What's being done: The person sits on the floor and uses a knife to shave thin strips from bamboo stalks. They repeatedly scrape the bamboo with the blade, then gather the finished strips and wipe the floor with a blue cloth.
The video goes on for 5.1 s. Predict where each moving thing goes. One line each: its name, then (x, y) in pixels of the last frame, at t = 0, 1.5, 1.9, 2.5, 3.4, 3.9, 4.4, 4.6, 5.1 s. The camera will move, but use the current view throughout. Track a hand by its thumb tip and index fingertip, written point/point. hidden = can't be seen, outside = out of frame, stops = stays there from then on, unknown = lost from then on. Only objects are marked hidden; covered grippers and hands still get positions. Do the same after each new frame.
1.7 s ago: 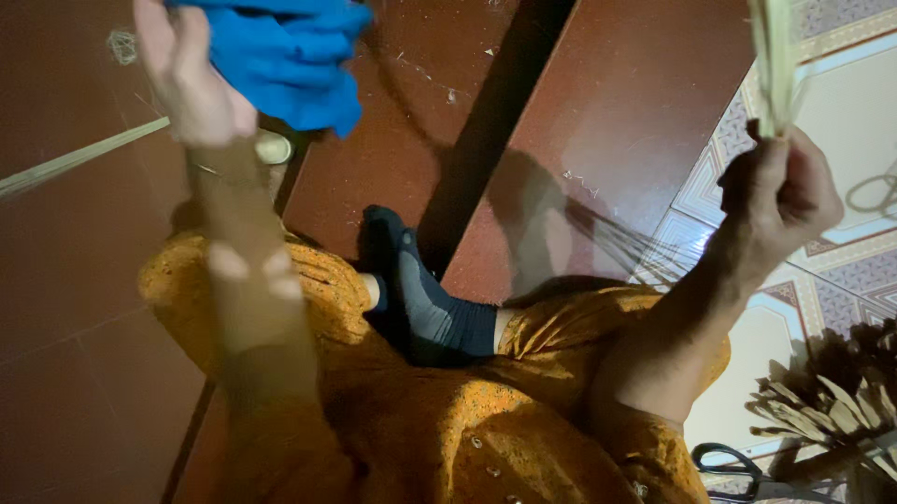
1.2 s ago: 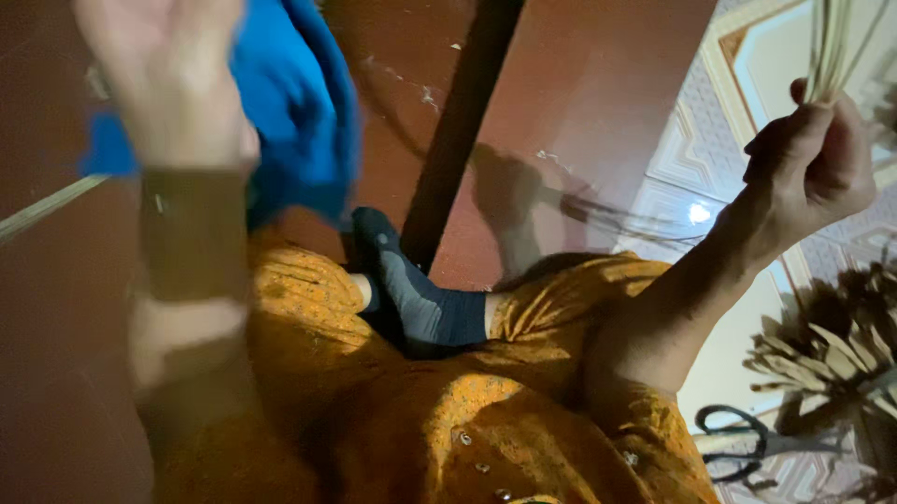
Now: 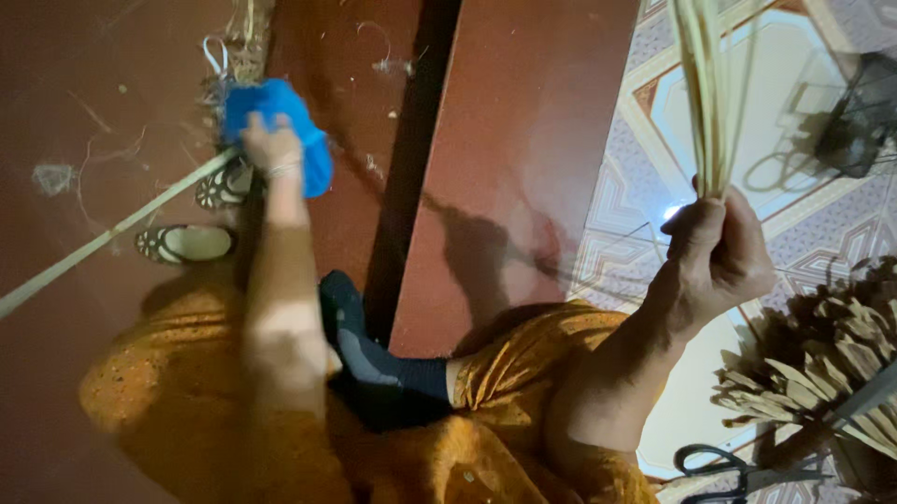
blue cloth: (283, 123) (387, 153) (230, 103) (391, 184) (300, 273) (120, 239) (275, 374) (213, 369) (238, 335)
bundle of thin bamboo strips: (705, 98) (705, 50) (765, 89) (649, 145) (653, 247) (655, 286) (617, 301) (560, 317) (515, 341)
left hand: (289, 100)/(261, 90) (447, 145)/(452, 118) (232, 107)/(230, 110) (371, 225)/(356, 215) (260, 280)/(253, 278) (141, 288)/(142, 287) (308, 337)/(297, 333) (223, 348)/(208, 347) (290, 342)/(267, 321)
right hand: (718, 199)/(703, 186) (705, 235)/(693, 231) (747, 241)/(705, 283) (651, 212)/(648, 195) (681, 236)/(657, 219) (791, 143)/(771, 175) (603, 181)/(600, 197) (532, 206)/(530, 216) (454, 226)/(449, 221)

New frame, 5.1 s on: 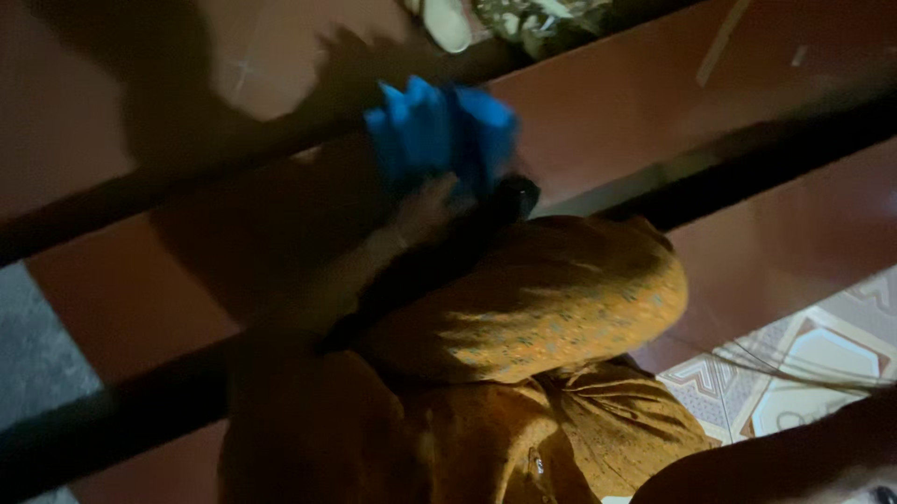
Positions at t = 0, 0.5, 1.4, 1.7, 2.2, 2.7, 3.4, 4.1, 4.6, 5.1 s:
blue cloth: (442, 137) (525, 166) (814, 264) stops
bundle of thin bamboo strips: (799, 372) outside outside outside outside outside outside outside outside outside
left hand: (430, 182)/(437, 148) (490, 152)/(509, 121) (814, 353)/(842, 324) (885, 357)/outside outside outside (852, 99)/(849, 104) (780, 268)/(802, 288) (718, 38)/outside outside
right hand: outside/(881, 271) outside outside outside outside outside outside (883, 303)/(887, 296) outside outside

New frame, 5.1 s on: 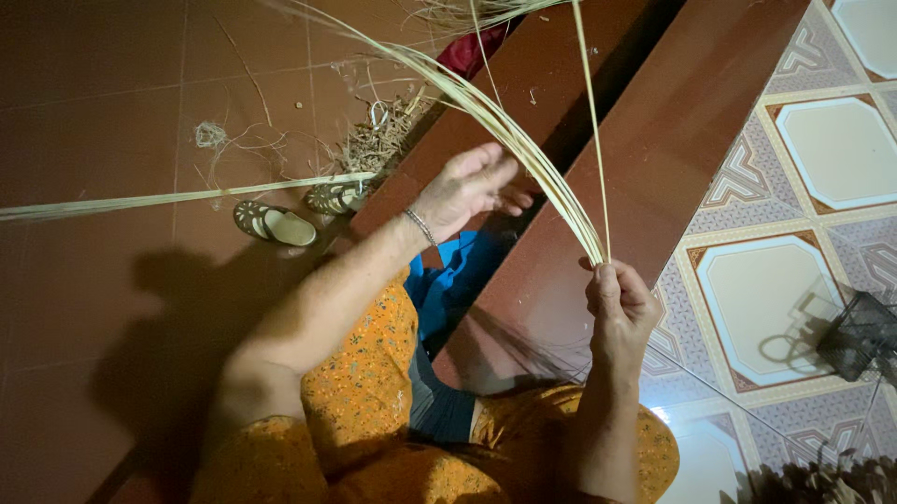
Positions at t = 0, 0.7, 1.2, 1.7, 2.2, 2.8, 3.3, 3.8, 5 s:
bundle of thin bamboo strips: (540, 171) (568, 166) (556, 164) (594, 159) (697, 139) (763, 166) (579, 134) (484, 8) (340, 184)
left hand: (512, 170)/(524, 152) (504, 186)/(503, 134) (559, 269)/(561, 272) (544, 319)/(545, 319) (487, 374)/(487, 368) (377, 196)/(374, 143) (598, 190)/(580, 150) (478, 17)/(470, 39) (250, 261)/(262, 263)
right hand: (606, 266)/(589, 262) (621, 263)/(597, 266) (599, 263)/(589, 251) (616, 258)/(600, 261) (693, 248)/(669, 254) (758, 279)/(724, 281) (550, 269)/(562, 233) (506, 288)/(524, 251) (351, 224)/(337, 199)

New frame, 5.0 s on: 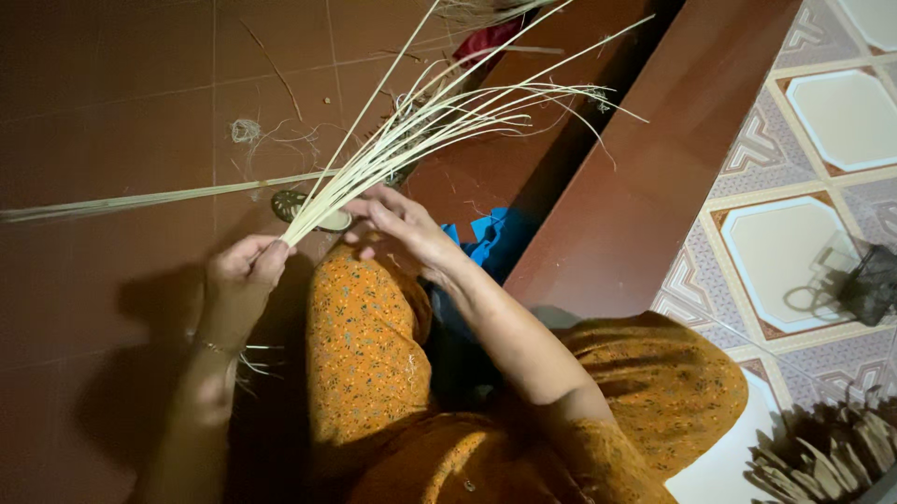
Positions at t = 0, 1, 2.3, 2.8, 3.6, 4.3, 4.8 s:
bundle of thin bamboo strips: (357, 175) (383, 189) (105, 203) (199, 183) (229, 202) (236, 208) (230, 213)
left hand: (282, 250)/(292, 253) (298, 275)/(308, 269) (122, 290)/(123, 286) (195, 267)/(203, 272) (213, 280)/(214, 285) (217, 293)/(217, 292) (209, 299)/(211, 304)
right hand: (372, 205)/(356, 189) (405, 196)/(400, 196) (650, 164)/(650, 162) (373, 247)/(372, 219) (434, 134)/(426, 128) (626, 149)/(610, 144) (612, 155)/(587, 145)

